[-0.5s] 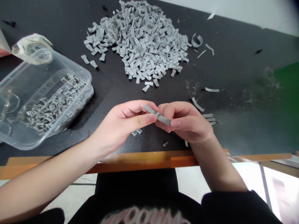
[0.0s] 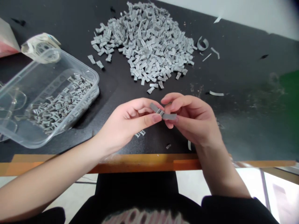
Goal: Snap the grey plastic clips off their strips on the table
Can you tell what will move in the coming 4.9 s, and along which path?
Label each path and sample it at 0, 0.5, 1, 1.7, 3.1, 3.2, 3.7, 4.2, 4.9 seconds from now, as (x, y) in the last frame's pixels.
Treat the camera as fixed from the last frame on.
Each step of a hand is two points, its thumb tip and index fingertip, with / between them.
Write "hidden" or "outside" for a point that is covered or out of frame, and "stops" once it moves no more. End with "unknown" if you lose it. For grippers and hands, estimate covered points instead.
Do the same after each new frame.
left hand: (165, 116)/(166, 115) (159, 118)/(165, 120) (159, 116)/(161, 114) (155, 115)/(153, 117) (160, 117)/(164, 118) (159, 118)/(162, 121) (163, 120)/(154, 127) (161, 119)/(150, 125) (161, 117)/(158, 117)
right hand: (166, 120)/(172, 113) (160, 120)/(169, 116) (162, 112)/(165, 110) (155, 118)/(160, 114) (158, 113)/(165, 116) (157, 117)/(164, 117) (161, 116)/(161, 115) (159, 118)/(156, 118) (160, 112)/(155, 115)

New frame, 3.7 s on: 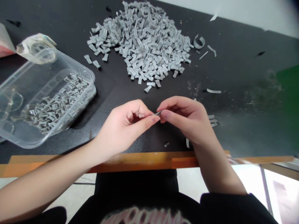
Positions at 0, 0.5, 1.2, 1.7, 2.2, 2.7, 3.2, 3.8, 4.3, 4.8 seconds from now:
bunch of loose grey strips: (211, 121) (211, 121) (211, 121) (211, 121) (211, 121) (211, 121) (211, 121) (211, 121) (224, 145) (181, 129)
left hand: (159, 118)/(150, 124) (157, 117)/(146, 123) (158, 114)/(155, 115) (149, 109)/(146, 109) (145, 120)/(140, 115) (143, 118)/(141, 117) (144, 114)/(145, 111) (142, 92)/(137, 98) (143, 100)/(142, 110) (143, 100)/(142, 111)
right hand: (157, 113)/(157, 113) (156, 115)/(153, 116) (156, 110)/(152, 113) (159, 112)/(158, 111) (180, 93)/(176, 88) (176, 104)/(176, 105) (164, 99)/(162, 102) (211, 80)/(201, 81) (186, 137)/(191, 110) (168, 120)/(161, 115)

